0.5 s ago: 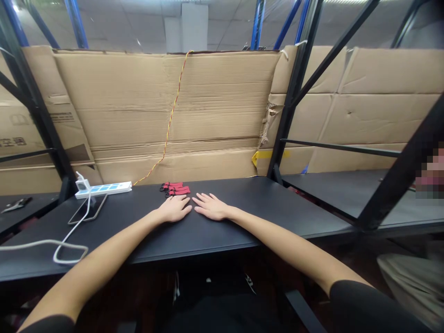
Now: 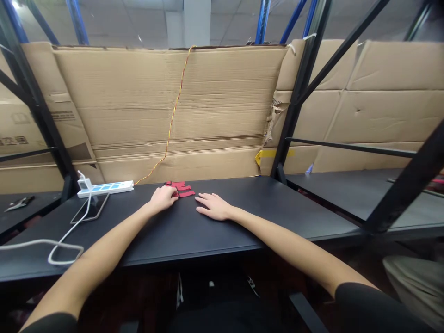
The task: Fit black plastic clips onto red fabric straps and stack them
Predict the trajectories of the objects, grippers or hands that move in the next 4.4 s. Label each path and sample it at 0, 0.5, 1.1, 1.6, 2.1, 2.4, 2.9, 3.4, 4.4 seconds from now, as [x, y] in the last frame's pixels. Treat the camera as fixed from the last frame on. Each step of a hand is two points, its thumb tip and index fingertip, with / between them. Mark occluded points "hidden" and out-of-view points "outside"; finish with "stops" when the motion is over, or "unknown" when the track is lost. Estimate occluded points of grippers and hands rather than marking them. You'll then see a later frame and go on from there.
red fabric strap: [184, 194] [195, 205] [196, 205] [194, 199] [193, 203] [187, 201] [206, 209] [207, 206] [222, 194]
left hand: [178, 198]/[178, 197] [190, 211]/[198, 200] [190, 211]/[198, 202] [190, 199]/[195, 194] [184, 198]/[190, 194] [179, 192]/[181, 189] [200, 211]/[201, 203] [199, 211]/[196, 212] [189, 200]/[188, 202]
right hand: [197, 210]/[195, 198] [194, 211]/[192, 207] [195, 212]/[193, 208] [198, 208]/[196, 205] [199, 208]/[196, 204] [200, 207]/[197, 203] [201, 206]/[203, 210] [210, 205]/[211, 208] [238, 191]/[237, 192]

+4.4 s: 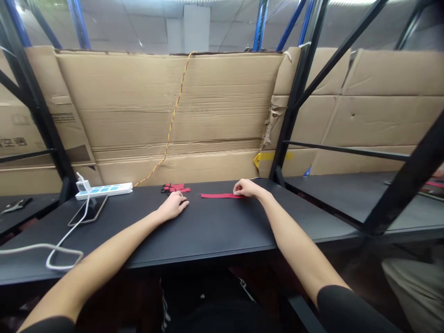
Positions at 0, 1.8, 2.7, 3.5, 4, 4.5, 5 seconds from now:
red fabric strap: [221, 196] [236, 184] stops
red fabric strap: [180, 190] [187, 195] [189, 200] [203, 208] [207, 207] [229, 195] [237, 191]
black plastic clip: [164, 191] hidden [188, 206] hidden hidden hidden [214, 193]
right hand: [237, 193]/[236, 194] [191, 204]/[189, 197] [193, 207]/[192, 206] [199, 207]/[196, 206] [207, 206]/[207, 206] [238, 195]/[237, 192] [230, 191]/[232, 191]

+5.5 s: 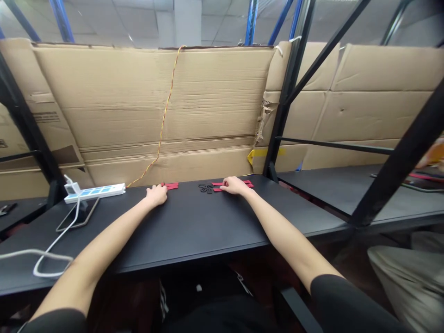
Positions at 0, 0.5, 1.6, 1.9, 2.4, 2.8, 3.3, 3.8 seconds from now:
red fabric strap: [171, 187] [194, 198] [192, 199] [193, 196] [191, 198] [194, 199] [200, 199] [210, 196]
left hand: [165, 193]/[166, 192] [190, 201]/[192, 196] [191, 205]/[195, 199] [187, 197]/[195, 196] [190, 203]/[191, 194] [193, 205]/[194, 204] [200, 207]/[200, 198] [204, 203]/[203, 203]
right hand: [222, 188]/[225, 189] [197, 196]/[196, 190] [196, 207]/[195, 204] [195, 205]/[197, 204] [197, 206]/[195, 201] [199, 203]/[196, 204] [204, 201]/[203, 202] [218, 198]/[218, 200]

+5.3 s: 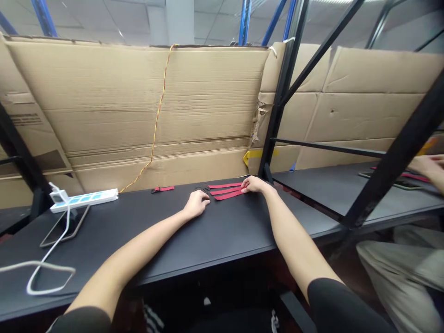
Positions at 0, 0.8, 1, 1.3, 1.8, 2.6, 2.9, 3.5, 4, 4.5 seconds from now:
red fabric strap: [165, 189] [165, 189] [165, 189] [165, 189] [165, 189] [180, 203] [185, 206] [185, 209] [180, 208] [192, 210]
black plastic clip: [154, 191] [154, 191] [154, 191] [154, 191] [154, 191] hidden hidden hidden [189, 207] hidden
left hand: [209, 201]/[211, 200] [210, 194]/[208, 190] [209, 194]/[208, 191] [211, 195]/[207, 190] [205, 193]/[206, 184] [181, 206]/[184, 205] [184, 210]/[187, 206] [186, 218]/[190, 210] [172, 193]/[173, 188] [190, 214]/[190, 212]
right hand: [243, 193]/[242, 189] [218, 193]/[216, 185] [219, 194]/[219, 187] [218, 194]/[219, 186] [219, 194]/[219, 186] [183, 210]/[181, 203] [184, 213]/[182, 207] [189, 217]/[189, 213] [192, 213]/[191, 208] [195, 210]/[194, 210]

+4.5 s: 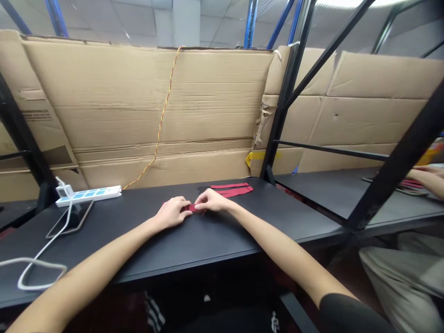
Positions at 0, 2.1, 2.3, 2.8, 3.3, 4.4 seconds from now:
red fabric strap: [194, 208] [239, 197] [238, 198] [193, 218] [162, 217] [155, 220]
black plastic clip: hidden [217, 202] [217, 202] [216, 202] [215, 203] [187, 210]
left hand: [192, 212]/[192, 210] [188, 206]/[188, 202] [172, 212]/[172, 204] [175, 208]/[176, 203] [183, 218]/[180, 221] [182, 214]/[183, 218]
right hand: [197, 209]/[196, 209] [240, 191]/[246, 191] [240, 197]/[247, 197] [204, 217]/[215, 217] [216, 208]/[221, 203] [189, 208]/[195, 215]

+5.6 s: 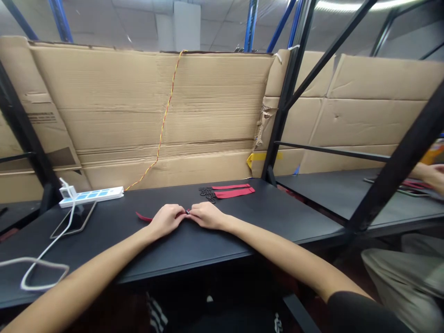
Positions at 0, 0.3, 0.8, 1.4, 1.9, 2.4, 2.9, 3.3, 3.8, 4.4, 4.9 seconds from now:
red fabric strap: [156, 219] [165, 224] [170, 233] [194, 230] [201, 230] [201, 231] [200, 234] [201, 232] [195, 225] [190, 222] [163, 225]
black plastic clip: [188, 213] [188, 210] [187, 213] [185, 209] [186, 214] [186, 210] [187, 212] [187, 209] [183, 204] [186, 201] [186, 202]
left hand: [187, 215]/[186, 218] [187, 212]/[187, 208] [185, 218]/[182, 218] [186, 203]/[183, 207] [188, 213]/[183, 218] [189, 207]/[188, 210] [187, 210]/[186, 217] [188, 206]/[187, 210] [191, 211]/[188, 202] [189, 210]/[185, 197] [187, 208]/[187, 198]
right hand: [190, 217]/[193, 218] [192, 212]/[193, 213] [193, 213]/[186, 216] [194, 210]/[189, 211] [193, 213]/[188, 215] [194, 210]/[190, 212] [190, 211]/[186, 213] [189, 209]/[187, 209] [190, 207]/[186, 201] stops

